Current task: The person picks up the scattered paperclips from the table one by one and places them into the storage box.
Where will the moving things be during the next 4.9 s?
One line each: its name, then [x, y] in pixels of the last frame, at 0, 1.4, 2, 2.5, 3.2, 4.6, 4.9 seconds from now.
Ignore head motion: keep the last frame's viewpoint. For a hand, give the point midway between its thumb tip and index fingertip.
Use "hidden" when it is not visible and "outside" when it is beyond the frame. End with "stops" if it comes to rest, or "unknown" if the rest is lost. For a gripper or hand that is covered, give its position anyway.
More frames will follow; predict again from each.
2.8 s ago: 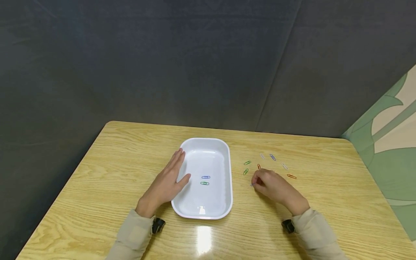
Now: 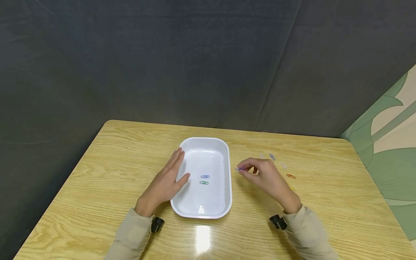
blue paperclip: [239, 170] [205, 177] [201, 186] stops
right hand: [243, 171] [209, 180] [206, 186] [208, 189] [205, 183] [246, 175] [257, 177]

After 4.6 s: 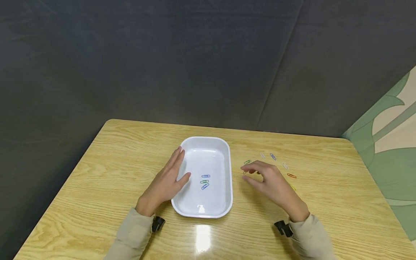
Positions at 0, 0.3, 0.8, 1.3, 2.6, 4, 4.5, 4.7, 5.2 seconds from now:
right hand: [246, 175] [257, 177] [272, 181] [276, 182] [274, 186] [280, 190] stops

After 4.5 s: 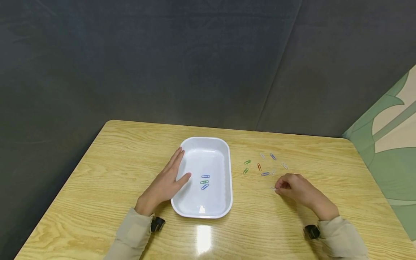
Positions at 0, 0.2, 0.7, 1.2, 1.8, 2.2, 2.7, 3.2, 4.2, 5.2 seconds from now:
white paperclip: [275, 188] [274, 189] [273, 189] [274, 190] [274, 190] [273, 190] [273, 189] [270, 186] [257, 178] [230, 175]
right hand: [281, 191] [281, 192] [280, 192] [280, 193] [280, 193] [280, 193] [278, 191] [276, 188] [263, 181] [234, 177]

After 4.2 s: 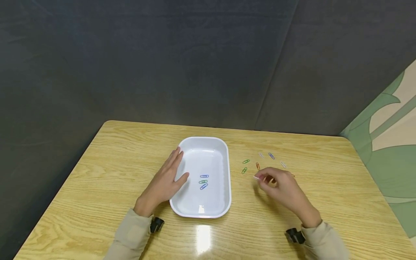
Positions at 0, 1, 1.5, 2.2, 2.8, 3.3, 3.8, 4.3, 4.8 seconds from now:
white paperclip: [256, 178] [229, 174] [214, 176] [203, 181] [203, 185] stops
right hand: [261, 180] [233, 177] [220, 178] [209, 183] [208, 185] [208, 185] [208, 185] [213, 179] [228, 173]

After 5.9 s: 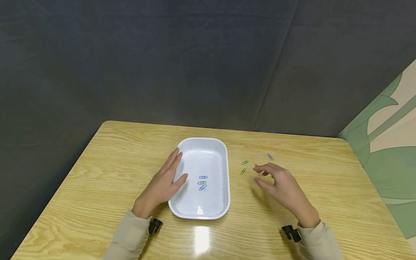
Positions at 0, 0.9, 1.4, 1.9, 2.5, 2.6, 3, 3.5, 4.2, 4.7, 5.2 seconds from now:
yellow paperclip: [289, 187] [289, 187] [289, 187] [289, 187] [289, 187] [288, 190] [288, 190] [286, 190] [276, 186] [260, 181] [247, 177]
right hand: [259, 176] [278, 180] [287, 183] [293, 188] [293, 193] [293, 194] [293, 194] [292, 192] [282, 188] [266, 185] [254, 181]

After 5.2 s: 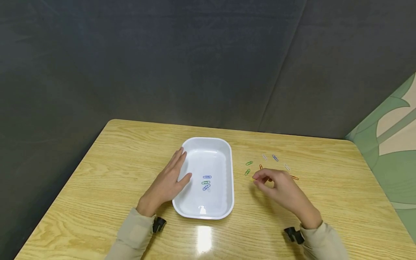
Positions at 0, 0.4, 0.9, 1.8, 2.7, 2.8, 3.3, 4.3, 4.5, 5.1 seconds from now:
yellow paperclip: [252, 178] [244, 174] [232, 170] [211, 171] [202, 174] [202, 175] [202, 178] stops
right hand: [259, 182] [250, 178] [237, 172] [217, 173] [209, 175] [208, 176] [208, 177] [209, 176] [212, 174] [235, 170]

